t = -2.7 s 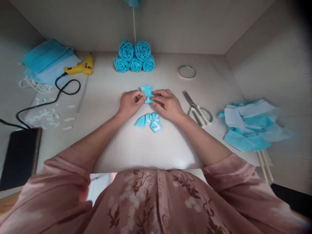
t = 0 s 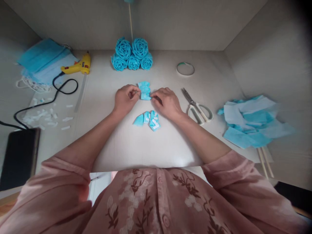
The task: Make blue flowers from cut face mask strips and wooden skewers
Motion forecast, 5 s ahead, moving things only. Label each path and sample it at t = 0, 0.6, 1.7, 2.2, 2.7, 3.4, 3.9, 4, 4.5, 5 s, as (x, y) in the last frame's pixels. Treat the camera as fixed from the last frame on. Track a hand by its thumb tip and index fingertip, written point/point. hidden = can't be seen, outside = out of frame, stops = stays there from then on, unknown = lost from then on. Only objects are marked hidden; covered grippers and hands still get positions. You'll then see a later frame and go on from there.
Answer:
folded blue mask petal with tape: (154, 125) (154, 125) (154, 125) (154, 125) (154, 125) (154, 126) (157, 115) (158, 108) (151, 101) (151, 100)
left hand: (138, 93)/(140, 93) (139, 97)/(140, 96) (134, 97)/(141, 100) (135, 97)/(141, 100) (136, 97)/(143, 96) (140, 98)/(141, 89) (146, 97)/(150, 95) (148, 97)/(152, 101) (150, 104)/(145, 105) (148, 96)/(145, 106)
right hand: (154, 99)/(150, 98) (158, 94)/(154, 88) (150, 90)/(146, 85) (152, 89)/(148, 84) (151, 89)/(148, 85) (156, 117)/(153, 114) (155, 120)/(153, 112) (154, 113)/(157, 105) (158, 93)/(156, 100) (154, 101)/(157, 104)

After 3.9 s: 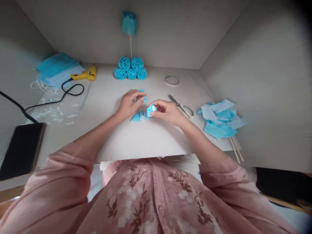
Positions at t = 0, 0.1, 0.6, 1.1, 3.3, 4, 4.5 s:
folded blue mask petal with tape: (152, 110) (152, 104) (147, 100) (147, 99) (150, 94) (147, 98) (145, 98)
left hand: (143, 97)/(146, 97) (145, 97)/(147, 101) (146, 103)/(142, 105) (145, 96)/(142, 105) (75, 104)/(75, 107) (148, 99)/(145, 102) (146, 99)/(142, 104)
right hand: (150, 114)/(148, 109) (150, 108)/(151, 104) (152, 93)/(151, 100) (149, 100)/(151, 104) (154, 97)/(153, 99) (151, 98)/(150, 103) (149, 102)/(149, 106)

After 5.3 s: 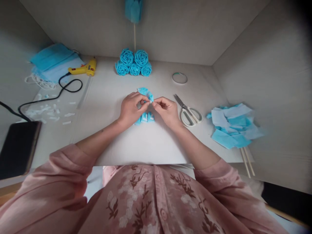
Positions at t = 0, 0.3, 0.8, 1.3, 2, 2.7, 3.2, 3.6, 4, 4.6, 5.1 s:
folded blue mask petal with tape: (151, 98) (153, 99) (151, 98) (155, 91) (151, 94) (149, 98) (148, 110) (146, 109) (148, 107) (147, 107) (149, 105)
white tape backing strip: (150, 101) (149, 101) (148, 100) (129, 83) hidden hidden hidden hidden hidden hidden hidden
left hand: (147, 102)/(148, 104) (147, 104)/(149, 105) (146, 101)/(147, 103) (124, 84)/(124, 87) (61, 107)/(57, 107) (147, 97)/(143, 102) (148, 105)/(144, 109) (146, 101)/(143, 107) (146, 103)/(143, 106) stops
right hand: (153, 103)/(152, 106) (153, 105)/(152, 107) (154, 102)/(153, 105) (159, 97)/(158, 99) (156, 100)/(156, 102) (153, 101)/(152, 106) (149, 107)/(150, 109) (149, 106)/(150, 109) (150, 104)/(151, 108) stops

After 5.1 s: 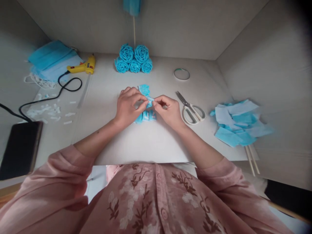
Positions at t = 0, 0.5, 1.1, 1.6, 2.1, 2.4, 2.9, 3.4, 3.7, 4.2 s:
right hand: (153, 102)/(153, 105) (153, 104)/(151, 107) (153, 104)/(152, 108) (153, 102)/(154, 105) (151, 102)/(152, 107) (148, 105)/(153, 108) (151, 103)/(154, 107) stops

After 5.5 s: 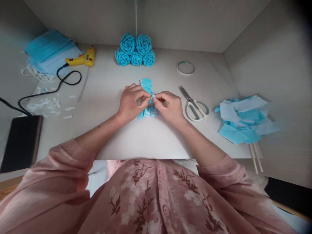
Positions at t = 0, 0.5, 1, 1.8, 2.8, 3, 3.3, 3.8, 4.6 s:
folded blue mask petal with tape: (152, 98) (152, 99) (152, 98) (151, 98) (160, 87) (159, 88) (153, 96) (151, 100) (161, 85)
right hand: (154, 99)/(154, 103) (154, 99)/(153, 102) (154, 98)/(154, 101) (155, 98)/(154, 101) (163, 87)/(162, 92) (162, 88)/(161, 93) (156, 95)/(157, 99) (154, 97)/(155, 102) (165, 87)/(164, 91)

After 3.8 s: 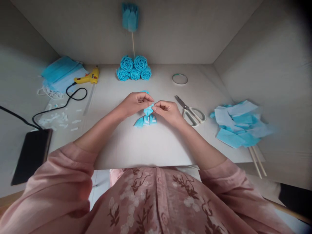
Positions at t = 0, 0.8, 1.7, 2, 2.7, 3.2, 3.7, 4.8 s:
strip of joined blue mask petals: (145, 93) (145, 93) (145, 97) (146, 97) (147, 103) (148, 107) (151, 100) (150, 98)
folded blue mask petal with tape: (149, 110) (157, 96) (146, 85) (150, 84) (152, 82) (144, 95) (149, 86) (149, 88)
left hand: (152, 105)/(153, 103) (141, 93)/(142, 92) (137, 99)/(139, 99) (142, 98)/(142, 98) (145, 100)/(139, 91) (144, 99)/(141, 91) (151, 103)/(151, 106) (149, 100)/(150, 103)
right hand: (151, 108)/(153, 111) (160, 98)/(161, 101) (149, 87)/(151, 90) (152, 87)/(153, 89) (154, 85)/(155, 88) (147, 95)/(150, 97) (153, 87)/(154, 90) (157, 105)/(156, 107)

